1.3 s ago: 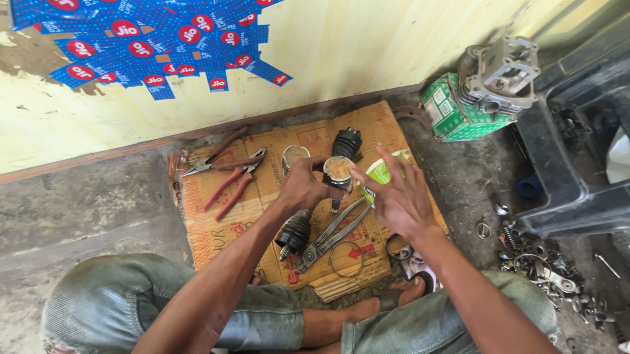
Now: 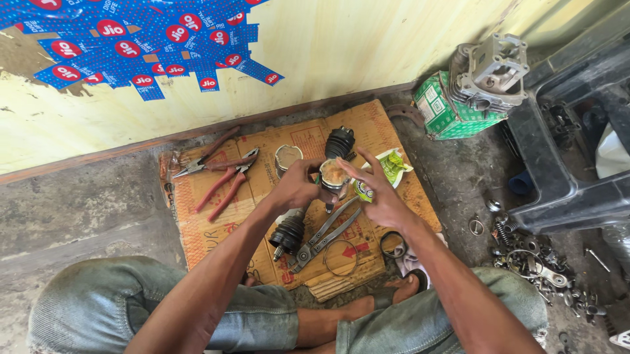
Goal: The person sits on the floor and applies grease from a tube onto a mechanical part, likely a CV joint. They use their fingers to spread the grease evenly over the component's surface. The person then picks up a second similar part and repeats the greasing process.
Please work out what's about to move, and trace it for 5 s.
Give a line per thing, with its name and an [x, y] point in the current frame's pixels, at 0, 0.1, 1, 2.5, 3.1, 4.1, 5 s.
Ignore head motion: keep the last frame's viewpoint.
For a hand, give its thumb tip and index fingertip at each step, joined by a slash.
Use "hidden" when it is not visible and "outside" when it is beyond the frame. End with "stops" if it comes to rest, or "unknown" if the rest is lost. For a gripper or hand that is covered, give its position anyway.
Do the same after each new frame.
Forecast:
grease-filled metal CV joint housing: [334, 175] [330, 173] [330, 172] [331, 181] [341, 176] [341, 170] [318, 143]
left hand: [332, 200]/[339, 171] [328, 197]/[335, 169] [331, 194]/[336, 170] [325, 202]/[339, 176] [345, 202]/[339, 170] [349, 196]/[331, 170] [333, 168]/[306, 149]
right hand: [367, 208]/[340, 163] [374, 211]/[349, 167] [370, 184]/[340, 157] [403, 150]/[357, 177] [358, 210]/[347, 160] [357, 218]/[350, 187] [339, 171]/[380, 113]

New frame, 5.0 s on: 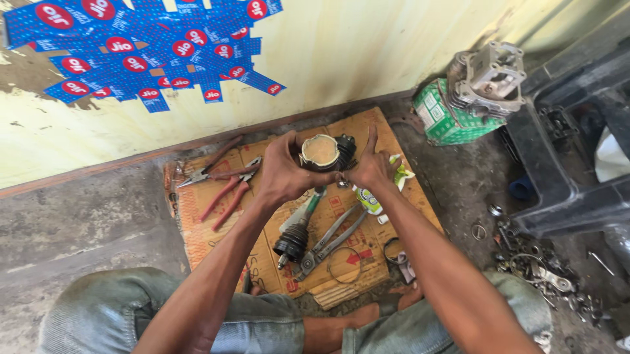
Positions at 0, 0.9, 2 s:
grease-filled metal CV joint housing: [320, 152] [318, 176] [323, 175]
left hand: [335, 177]/[308, 158] [325, 197]/[302, 179] [333, 195]/[307, 177]
right hand: [339, 178]/[379, 121] [351, 167]/[363, 124] [346, 162]/[383, 105]

